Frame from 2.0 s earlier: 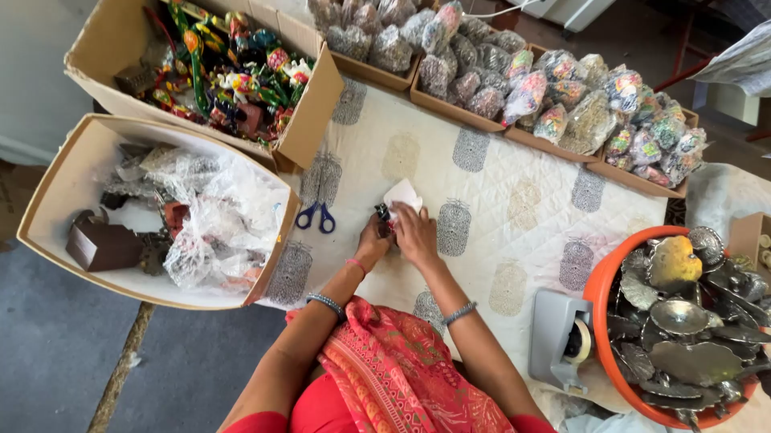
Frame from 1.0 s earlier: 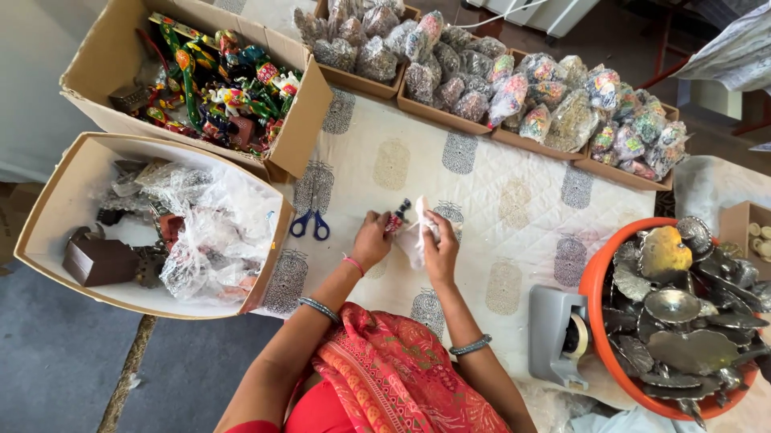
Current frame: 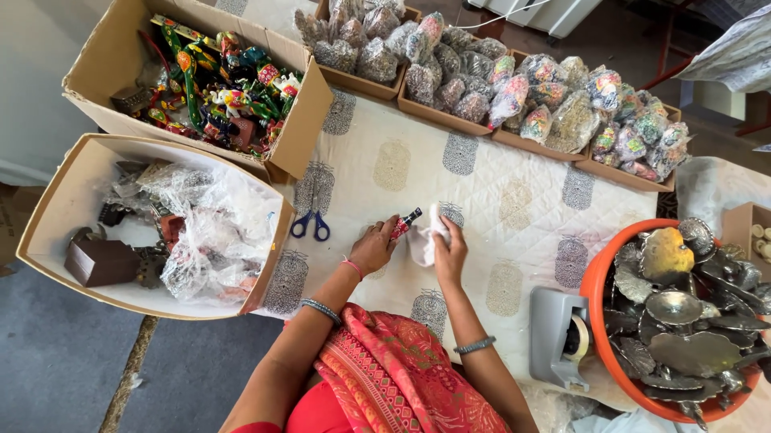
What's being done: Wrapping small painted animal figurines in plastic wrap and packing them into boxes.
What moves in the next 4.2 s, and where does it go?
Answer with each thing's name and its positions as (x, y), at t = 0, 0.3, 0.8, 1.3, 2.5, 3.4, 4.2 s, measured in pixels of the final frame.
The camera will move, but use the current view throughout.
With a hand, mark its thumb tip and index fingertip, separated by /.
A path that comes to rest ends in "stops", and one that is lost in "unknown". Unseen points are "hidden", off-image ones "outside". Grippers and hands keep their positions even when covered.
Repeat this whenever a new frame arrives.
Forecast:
white wiping cloth: (426, 239) (407, 244) (414, 246) (412, 217) (406, 222) (406, 245) (424, 227)
right hand: (436, 232)/(442, 216) (414, 229)/(419, 217) (418, 237)/(420, 227) (419, 221)/(419, 207) (401, 246)/(399, 229) (412, 238)/(412, 223) (432, 230)/(433, 209)

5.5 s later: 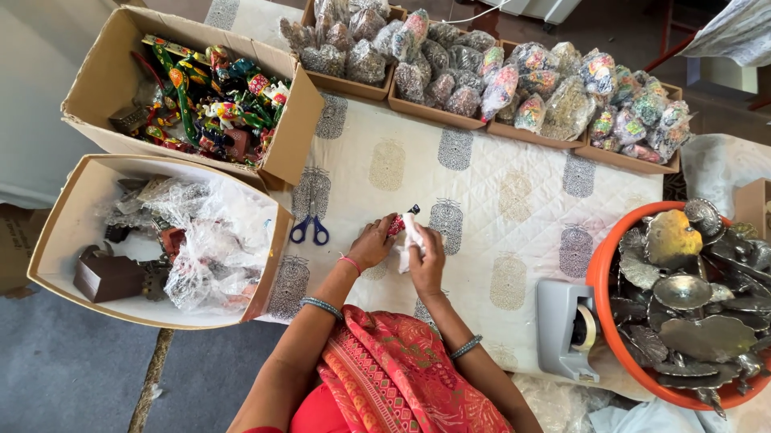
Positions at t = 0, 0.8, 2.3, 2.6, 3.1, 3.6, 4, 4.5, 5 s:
black and red painted animal figurine: (398, 225) (398, 225) (389, 249) (393, 243) (382, 236) (383, 244) (384, 244) (394, 246) (387, 249)
white wiping cloth: (410, 238) (404, 252) (404, 239) (423, 228) (390, 273) (392, 271) (403, 255) (412, 248) (405, 257)
left hand: (394, 238)/(394, 213) (393, 241)/(392, 215) (397, 228)/(395, 220) (394, 225)/(388, 215) (378, 221)/(374, 208) (376, 233)/(380, 216) (377, 240)/(374, 226) (384, 247)/(385, 235) (381, 261)/(380, 245)
right hand: (415, 242)/(418, 225) (410, 247)/(411, 236) (408, 243)/(404, 232) (423, 230)/(423, 221) (383, 262)/(397, 232) (382, 269)/(394, 238) (397, 268)/(403, 256) (406, 253)/(413, 238) (400, 272)/(403, 263)

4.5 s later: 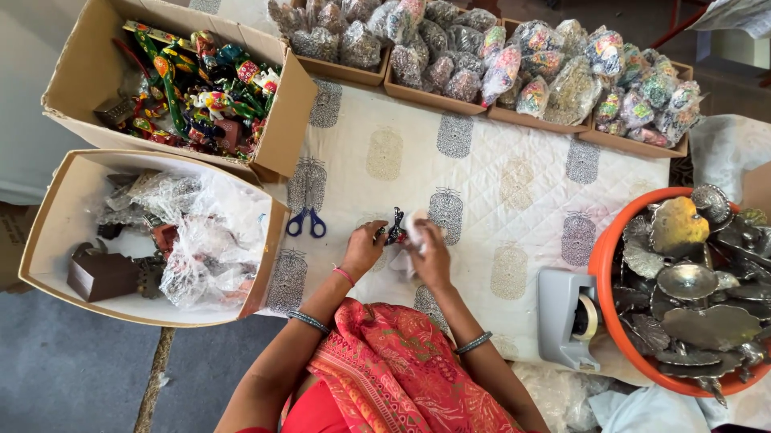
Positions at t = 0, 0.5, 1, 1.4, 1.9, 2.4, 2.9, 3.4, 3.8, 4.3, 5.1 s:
black and red painted animal figurine: (395, 233) (389, 237) (396, 239) (395, 240) (384, 238) (386, 236) (404, 229) (399, 223) (407, 207) (417, 209) (415, 210)
white wiping cloth: (413, 236) (407, 245) (419, 242) (418, 243) (395, 233) (397, 239) (428, 257) (411, 229) (434, 219) (423, 231) (421, 205)
left hand: (385, 234)/(385, 223) (382, 249)/(381, 233) (383, 250)/(382, 235) (382, 248)/(381, 234) (383, 249)/(379, 237) (383, 250)/(380, 238) (397, 241)/(389, 230) (395, 216)/(399, 234) (388, 202)/(398, 225) (404, 210)/(405, 232) (407, 210)/(407, 221)
right hand: (407, 241)/(414, 226) (402, 260)/(404, 250) (413, 247)/(416, 227) (406, 250)/(416, 241) (396, 256)/(394, 227) (394, 250)/(394, 235) (422, 258)/(429, 248) (409, 230)/(413, 211) (439, 210)/(446, 201) (434, 218)/(435, 199) (422, 231)/(415, 210)

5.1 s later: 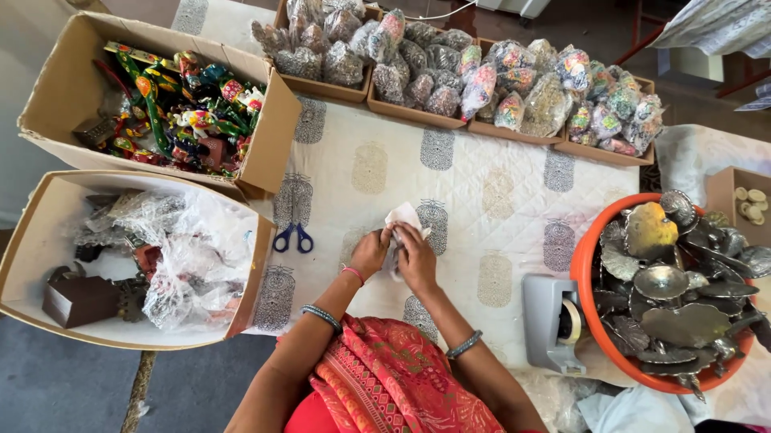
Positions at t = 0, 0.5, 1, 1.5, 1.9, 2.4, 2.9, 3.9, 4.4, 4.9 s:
white wiping cloth: (404, 221) (404, 215) (401, 230) (413, 254) (410, 239) (420, 241) (416, 239) (408, 218) (390, 223) (400, 237)
left hand: (389, 227)/(390, 237) (392, 229)/(390, 241) (387, 226)/(386, 240) (387, 224)/(384, 250) (387, 227)/(383, 246) (388, 228)/(384, 246) (388, 230)/(383, 246) (389, 232)/(386, 245) (378, 215)/(385, 240) (358, 209)/(374, 236)
right hand: (405, 247)/(397, 227) (409, 225)/(401, 213) (398, 256)/(397, 229) (419, 257)/(415, 244) (417, 237)/(419, 216) (424, 239)/(426, 227) (427, 228)/(419, 215) (413, 223)/(414, 208) (393, 236)/(391, 215) (396, 256)/(388, 238)

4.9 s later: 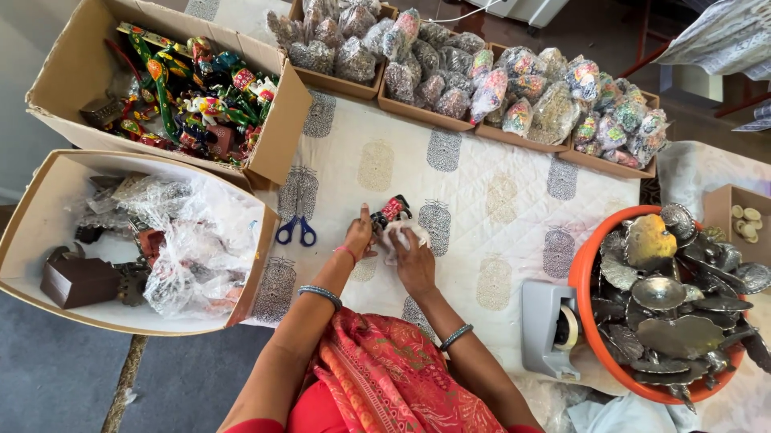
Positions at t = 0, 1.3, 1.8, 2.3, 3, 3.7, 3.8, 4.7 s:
black and red painted animal figurine: (390, 212) (389, 227) (391, 224) (409, 227) (409, 227) hidden hidden (415, 232)
white wiping cloth: (404, 233) (409, 264) (397, 238) (411, 239) (418, 233) (421, 238) stops
left hand: (363, 204)/(377, 231) (389, 230)/(379, 218) (391, 234)/(393, 216) (401, 247)/(406, 217) (402, 249)/(412, 222) (401, 246)/(408, 231) (402, 248)/(408, 230) (403, 242)/(406, 225)
right hand: (399, 252)/(392, 233) (412, 262)/(408, 250) (399, 251)/(403, 225) (409, 260)/(409, 237) (418, 224)/(423, 220) (414, 257)/(418, 239) (414, 258)/(419, 242) (418, 248)/(441, 221)

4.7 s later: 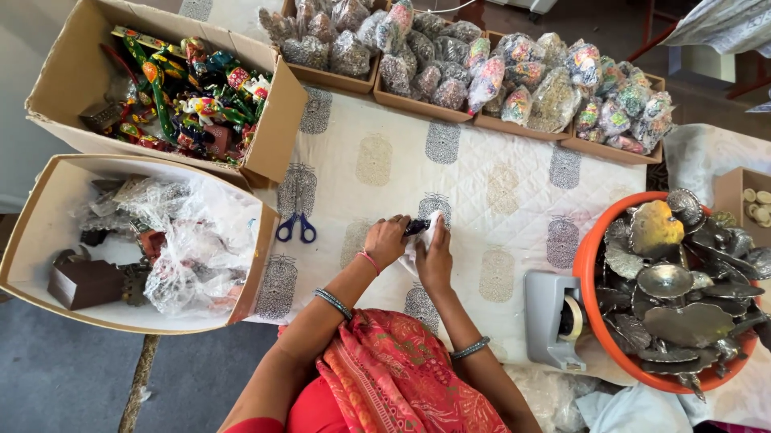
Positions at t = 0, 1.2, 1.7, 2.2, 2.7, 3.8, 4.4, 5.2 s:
black and red painted animal figurine: (416, 226) (422, 226) (412, 225) (392, 237) (392, 239) (395, 233) stops
white wiping cloth: (425, 236) (408, 255) (440, 227) (417, 257) (391, 269) (397, 253) (411, 236) (404, 240)
left hand: (404, 237)/(407, 219) (402, 237)/(405, 216) (402, 239)/(402, 218) (387, 248)/(376, 218) (383, 238)/(378, 220) (391, 251)/(389, 231) (390, 246)/(385, 227) (389, 245)/(381, 226)
right hand: (419, 242)/(441, 214) (412, 245)/(416, 220) (438, 230)/(439, 203) (410, 258)/(413, 243) (387, 276)/(385, 259) (402, 262)/(397, 231) (409, 245)/(412, 220) (406, 254)/(399, 231)

